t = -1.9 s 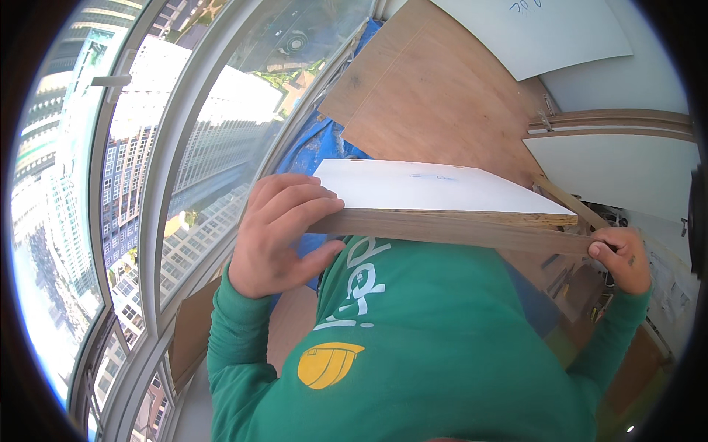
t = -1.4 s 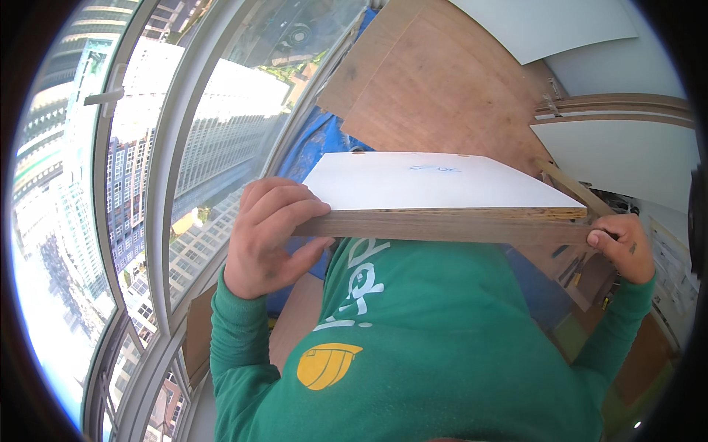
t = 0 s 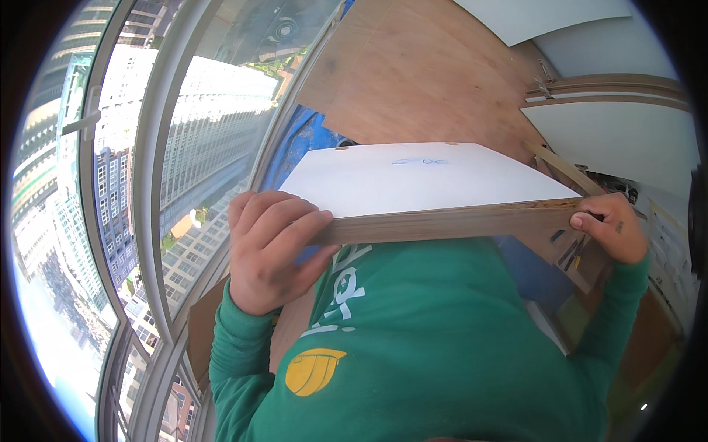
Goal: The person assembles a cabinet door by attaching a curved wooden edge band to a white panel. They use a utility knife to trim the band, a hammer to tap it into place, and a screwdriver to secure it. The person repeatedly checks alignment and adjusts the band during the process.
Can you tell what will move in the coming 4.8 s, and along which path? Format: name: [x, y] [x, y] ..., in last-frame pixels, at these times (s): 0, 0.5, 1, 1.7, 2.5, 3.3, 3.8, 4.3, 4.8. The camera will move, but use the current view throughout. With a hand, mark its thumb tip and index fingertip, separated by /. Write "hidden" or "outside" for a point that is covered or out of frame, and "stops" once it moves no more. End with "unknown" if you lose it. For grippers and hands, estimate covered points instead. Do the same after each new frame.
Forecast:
white cabinet door panel: [426, 179] [429, 179] [427, 177] [444, 177] [447, 176] [442, 175] [449, 177] [447, 176] [480, 181]
wood-grain edge band strip: [426, 225] [429, 223] [431, 223] [449, 224] [452, 220] [455, 219] [465, 215] [505, 209] [508, 216]
left hand: [326, 249]/[324, 215] [333, 254]/[331, 214] [370, 246]/[382, 213] [366, 248]/[372, 214] [362, 247]/[369, 211] [422, 241]/[446, 199] [441, 234]/[461, 205] [484, 229]/[505, 197] [476, 232]/[500, 205]
right hand: [576, 222]/[586, 224] [571, 219]/[579, 221] [570, 220]/[578, 220] [567, 218]/[579, 225] [565, 215]/[576, 221] [563, 210]/[580, 218] [561, 211]/[576, 218] [559, 211]/[577, 218] [588, 219]/[605, 223]

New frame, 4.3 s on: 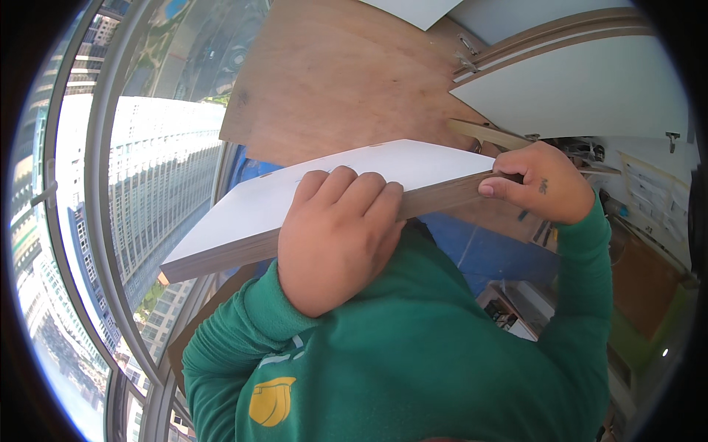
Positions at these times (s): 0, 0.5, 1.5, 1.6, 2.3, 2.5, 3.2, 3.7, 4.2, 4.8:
white cabinet door panel: [332, 182] [366, 179] [400, 179] [400, 179] [387, 168] [389, 166] [390, 171] [380, 170] [331, 188] [374, 194]
wood-grain edge band strip: [409, 202] [412, 209] [427, 217] [427, 217] [455, 195] [461, 193] [383, 214] [387, 214] [343, 211] [413, 193]
left hand: [387, 230]/[398, 189] [378, 235]/[391, 200] [369, 248]/[380, 212] [369, 247]/[380, 212] [438, 226]/[447, 186] [445, 215]/[456, 181] [484, 210]/[497, 173] [490, 200]/[501, 172] [485, 190]/[484, 170] [396, 183]/[385, 189]
right hand: [483, 189]/[514, 191] [529, 188]/[555, 188] [516, 189]/[547, 186] [515, 189]/[546, 186] [513, 177]/[544, 180] [514, 178]/[543, 178] [513, 177]/[539, 180] [509, 176]/[532, 180] [506, 174]/[499, 164] [479, 184]/[475, 160]

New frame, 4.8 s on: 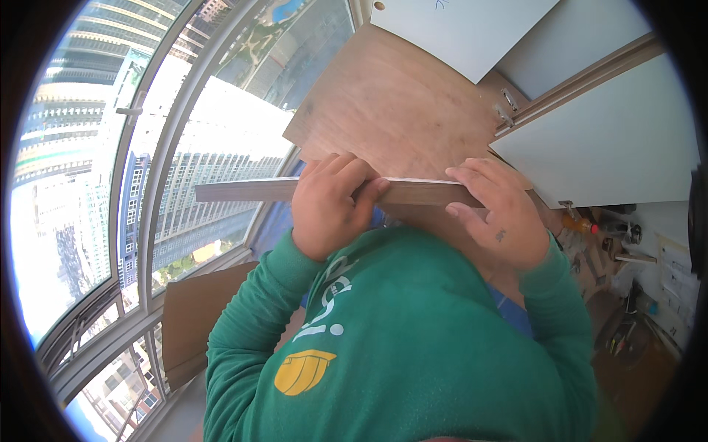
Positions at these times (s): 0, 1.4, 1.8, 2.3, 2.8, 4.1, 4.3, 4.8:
white cabinet door panel: [360, 185] [309, 193] [328, 197] [337, 190] [347, 177] [420, 163] [417, 159] [410, 156]
wood-grain edge band strip: [393, 193] [285, 184] [328, 182] [341, 181] [354, 161] [434, 147] [428, 143] [417, 140]
left hand: [381, 182]/[371, 184] [373, 190]/[372, 151] [277, 194]/[262, 163] [206, 184]/[217, 169] [230, 130]/[246, 131] [374, 64]/[355, 48] [375, 66]/[356, 51] [360, 65]/[348, 56]
right hand: [456, 200]/[458, 178] [415, 175]/[433, 185] [415, 174]/[436, 183] [418, 195]/[426, 178] [473, 205]/[475, 188] [569, 151]/[551, 114] [498, 157]/[515, 115] [484, 146]/[505, 123]

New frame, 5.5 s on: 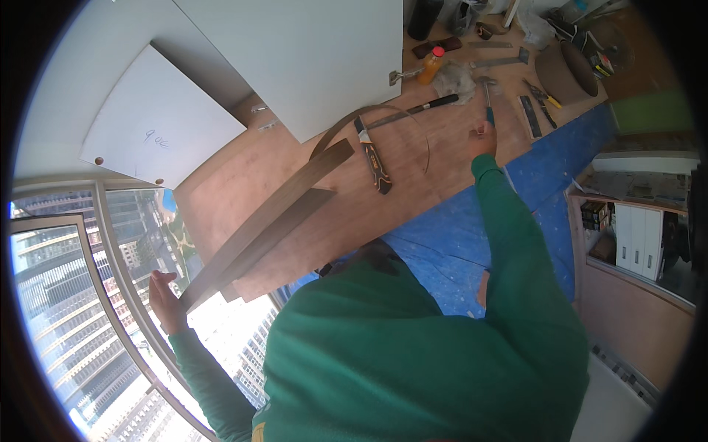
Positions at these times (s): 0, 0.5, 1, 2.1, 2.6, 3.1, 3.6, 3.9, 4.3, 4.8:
white cabinet door panel: [271, 235] [277, 240] [260, 241] [228, 284] [220, 285] stops
wood-grain edge band strip: [265, 215] [280, 233] [272, 245] [222, 272] [220, 283] [215, 286] [214, 287] [215, 285] [214, 285] [213, 279]
claw hammer with blue grip: [488, 99] [497, 102] [495, 105] [255, 204] [234, 224] [170, 284] [215, 247] [267, 200] [296, 167] [311, 153]
left hand: [154, 271]/[170, 277] [159, 276]/[175, 286] [169, 274]/[176, 282] [198, 307]/[189, 296] [200, 309]/[194, 303] [202, 309]/[193, 306] [199, 311]/[191, 308] [199, 310]/[191, 307] [199, 306]/[191, 301] [199, 303]/[191, 299]
right hand: [470, 129]/[477, 122] [488, 131]/[503, 128] [488, 120]/[488, 124] [333, 195]/[346, 208] [310, 213]/[332, 222] [248, 268]/[269, 275] [293, 239]/[316, 245] [337, 193]/[357, 198] [357, 165]/[374, 175] [366, 152]/[379, 164]

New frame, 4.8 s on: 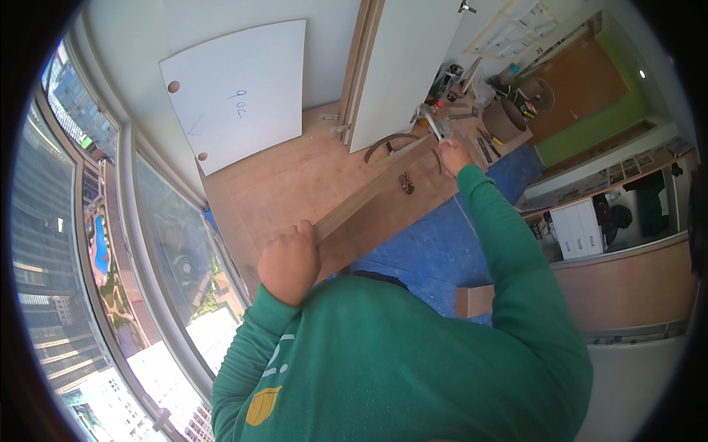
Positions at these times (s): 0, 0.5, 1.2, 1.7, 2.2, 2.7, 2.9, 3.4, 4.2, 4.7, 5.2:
claw hammer with blue grip: [434, 126] [438, 121] [431, 129] [459, 121] [459, 148] [455, 137] [451, 133] [429, 129] [416, 150] [414, 151] [429, 126]
right hand: [440, 139]/[439, 150] [444, 136]/[441, 153] [429, 146]/[427, 141] [455, 144]/[453, 141] [466, 165]/[463, 161] [462, 157]/[460, 154] [457, 151]/[453, 157] [436, 141]/[436, 153] [422, 163]/[425, 177] [421, 166]/[424, 179] [434, 139]/[434, 151]

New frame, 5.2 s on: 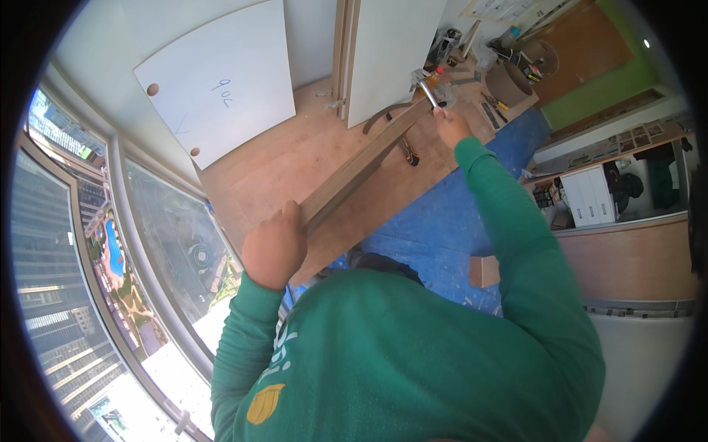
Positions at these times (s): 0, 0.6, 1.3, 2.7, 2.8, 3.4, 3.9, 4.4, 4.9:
white cabinet door panel: [348, 180] [329, 200] [315, 201] [322, 201] [329, 202] [335, 204] stops
wood-grain edge band strip: [348, 171] [330, 193] [315, 196] [322, 197] [329, 197] [337, 201] [337, 200] [340, 193] [334, 180]
claw hammer with blue grip: [428, 94] [424, 105] [336, 177] [360, 159] [393, 131] [354, 169] [434, 101] [323, 205] [335, 199]
left hand: [304, 226]/[287, 220] [280, 260]/[277, 230] [291, 242]/[285, 222] [294, 247]/[290, 229] [292, 248]/[290, 228] [289, 254]/[294, 228] [296, 254]/[294, 229] [291, 252]/[293, 229] [284, 244]/[273, 231]
right hand: [434, 107]/[436, 120] [432, 116]/[434, 136] [351, 194]/[367, 215] [372, 184]/[376, 203] [406, 148]/[406, 169] [369, 181]/[380, 199] [438, 109]/[443, 132] [338, 213]/[355, 235] [355, 212]/[362, 228]

